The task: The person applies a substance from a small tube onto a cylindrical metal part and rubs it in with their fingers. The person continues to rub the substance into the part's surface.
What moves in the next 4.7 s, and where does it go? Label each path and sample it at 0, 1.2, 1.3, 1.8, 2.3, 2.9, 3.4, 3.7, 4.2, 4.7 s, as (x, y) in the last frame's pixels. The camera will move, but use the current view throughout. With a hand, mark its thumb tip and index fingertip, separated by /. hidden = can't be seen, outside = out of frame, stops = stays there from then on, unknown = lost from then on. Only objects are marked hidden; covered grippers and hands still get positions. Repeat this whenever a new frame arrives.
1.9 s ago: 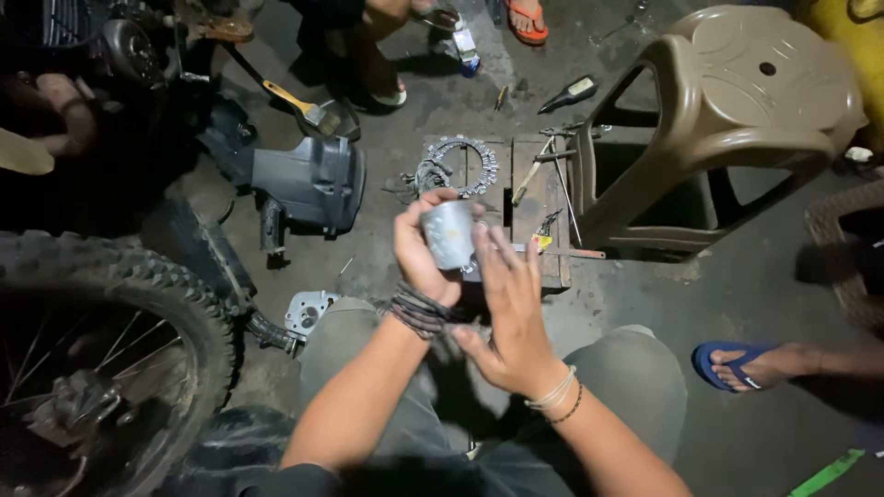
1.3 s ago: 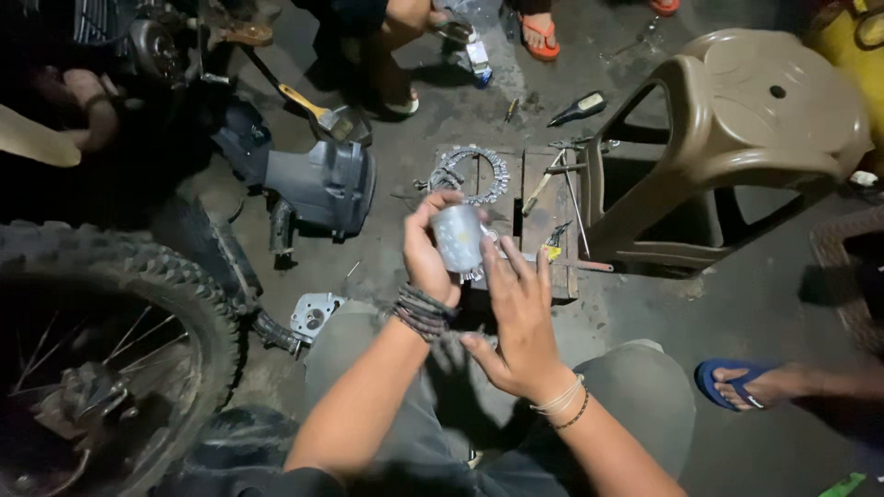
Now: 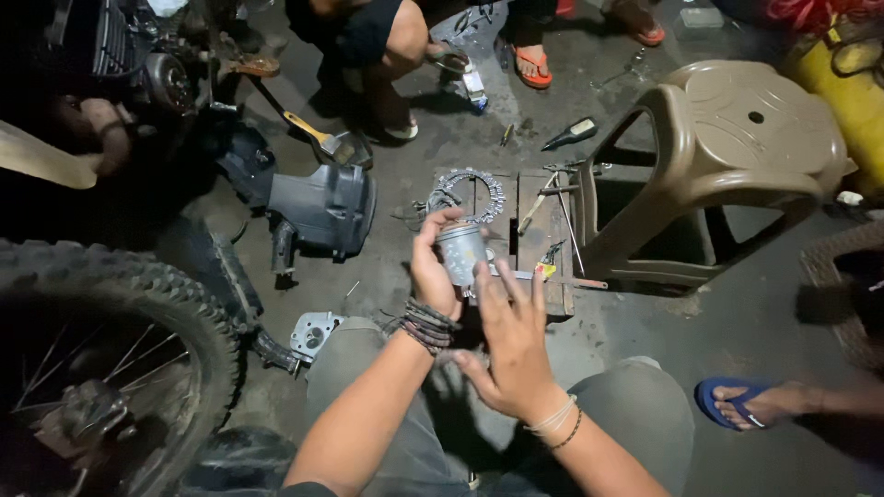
gray cylindrical metal piston: (463, 254) (475, 264) (454, 252) (458, 257) (454, 258) (483, 279) (488, 279) (463, 258) (478, 266) (481, 272)
left hand: (433, 226)/(457, 216) (447, 235)/(473, 225) (427, 226)/(457, 215) (429, 228)/(460, 218) (425, 228)/(459, 220) (453, 243)/(481, 237) (463, 241)/(488, 231) (435, 227)/(463, 216) (451, 233)/(470, 229) (459, 240)/(479, 230)
right hand: (453, 354)/(478, 274) (461, 340)/(489, 263) (451, 351)/(475, 271) (461, 347)/(484, 270) (467, 339)/(488, 266) (480, 327)/(510, 252) (486, 320)/(512, 247) (463, 341)/(486, 264) (462, 335)/(487, 260) (465, 333)/(490, 260)

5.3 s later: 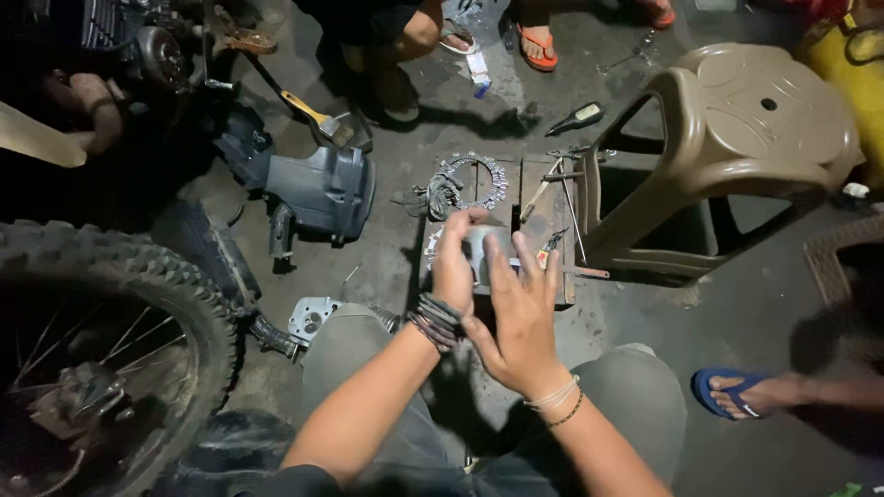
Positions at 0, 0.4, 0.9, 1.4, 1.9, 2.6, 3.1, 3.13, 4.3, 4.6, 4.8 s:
gray cylindrical metal piston: (485, 255) (491, 253) (487, 248) (486, 244) (477, 239) (499, 255) (486, 249) (484, 249) (455, 237) (484, 259) (461, 243)
left hand: (467, 226)/(490, 215) (470, 225)/(488, 211) (466, 225)/(486, 210) (456, 215)/(470, 197) (442, 209)/(459, 195) (477, 228)/(487, 216) (466, 225)/(479, 212) (464, 224)/(478, 210) (425, 211)/(443, 193) (458, 227)/(476, 212) (432, 216)/(453, 201)
right hand: (462, 318)/(491, 245) (471, 315)/(501, 242) (467, 318)/(500, 242) (458, 333)/(486, 250) (459, 340)/(485, 254) (467, 322)/(496, 241) (471, 317)/(498, 240) (472, 318)/(498, 241) (458, 330)/(479, 253) (477, 317)/(503, 241) (466, 329)/(489, 252)

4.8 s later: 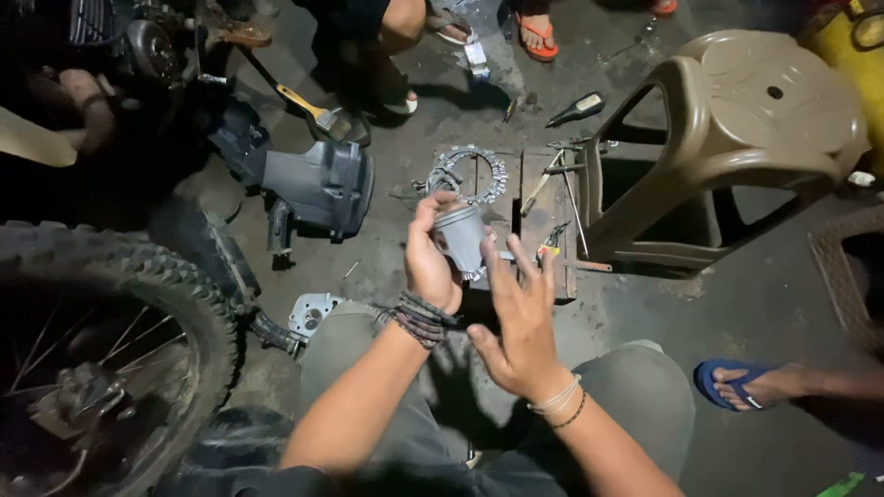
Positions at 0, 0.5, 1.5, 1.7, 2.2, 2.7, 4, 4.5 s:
gray cylindrical metal piston: (461, 239) (464, 239) (487, 248) (470, 232) (460, 231) (460, 236) (464, 248) (456, 248)
left hand: (431, 212)/(452, 196) (434, 211)/(454, 197) (455, 221)/(467, 206) (435, 210)/(447, 192) (425, 208)/(439, 190) (428, 211)/(447, 192) (424, 203)/(469, 201) (417, 203)/(460, 201)
right hand: (467, 328)/(489, 249) (459, 335)/(478, 254) (458, 328)/(480, 247) (456, 339)/(472, 256) (463, 332)/(479, 250) (459, 331)/(476, 252) (473, 332)/(493, 250) (476, 342)/(488, 257)

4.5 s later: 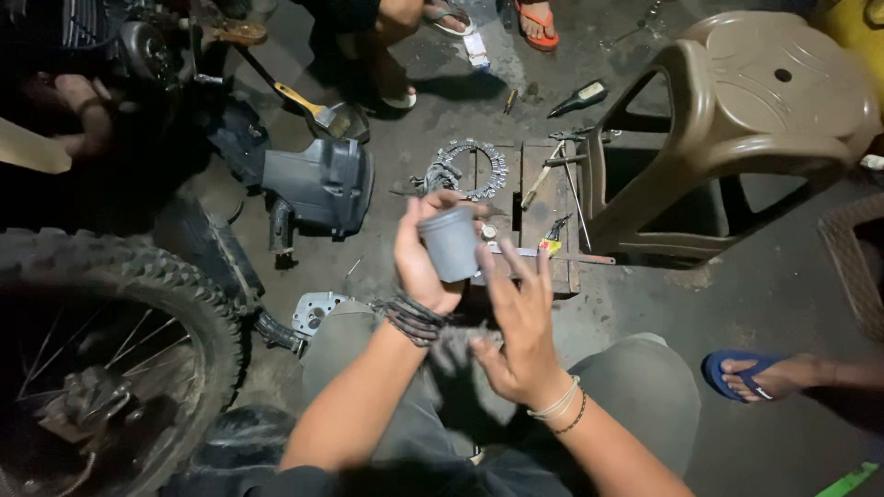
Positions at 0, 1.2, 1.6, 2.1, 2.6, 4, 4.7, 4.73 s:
gray cylindrical metal piston: (452, 244) (472, 264) (468, 257) (470, 256) (463, 246) (450, 235) (477, 252) (476, 250)
left hand: (411, 200)/(455, 197) (451, 217)/(484, 209) (442, 211)/(471, 200) (441, 214)/(468, 203) (434, 211)/(456, 201) (415, 205)/(439, 196) (449, 215)/(475, 212) (443, 211)/(468, 208)
right hand: (471, 342)/(482, 254) (483, 320)/(507, 237) (476, 328)/(496, 244) (485, 315)/(498, 238) (467, 323)/(482, 248) (462, 323)/(474, 251) (459, 323)/(473, 251) (456, 328)/(470, 254)

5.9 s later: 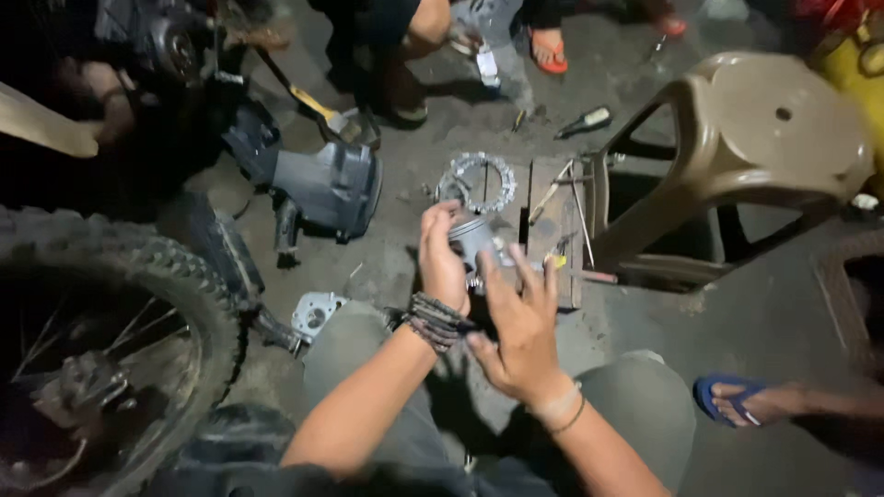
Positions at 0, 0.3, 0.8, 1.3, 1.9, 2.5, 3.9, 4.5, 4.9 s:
gray cylindrical metal piston: (472, 243) (464, 238) (470, 243) (479, 246) (488, 262) (467, 244) (470, 258) (479, 272) (486, 270)
left hand: (445, 213)/(456, 203) (428, 206)/(446, 197) (438, 212)/(452, 202) (450, 216)/(466, 207) (465, 227)/(481, 217) (431, 211)/(453, 199) (444, 215)/(475, 203) (461, 225)/(495, 215) (468, 225)/(499, 214)
right hand: (463, 340)/(482, 258) (462, 346)/(476, 264) (456, 349)/(469, 266) (469, 334)/(488, 254) (488, 323)/(508, 245) (474, 340)/(492, 258) (492, 342)/(510, 260) (488, 335)/(515, 251) (495, 332)/(520, 254)

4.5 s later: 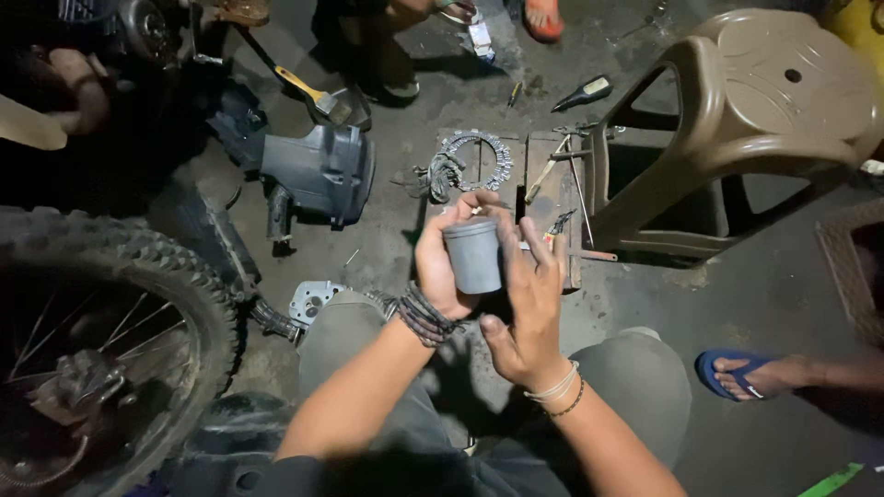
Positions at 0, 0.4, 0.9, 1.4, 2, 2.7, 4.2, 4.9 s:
gray cylindrical metal piston: (472, 255) (479, 254) (485, 256) (473, 248) (445, 227) (478, 253) (478, 247) (475, 246)
left hand: (451, 207)/(487, 195) (459, 207)/(492, 194) (468, 207)/(498, 199) (446, 207)/(474, 195) (411, 192)/(443, 177) (455, 208)/(485, 198) (453, 204)/(481, 192) (448, 207)/(473, 191)
right hand: (479, 322)/(506, 234) (487, 320)/(511, 236) (491, 309)/(514, 225) (481, 314)/(501, 234) (458, 340)/(478, 255) (478, 310)/(505, 232) (470, 309)/(485, 233) (464, 311)/(477, 241)

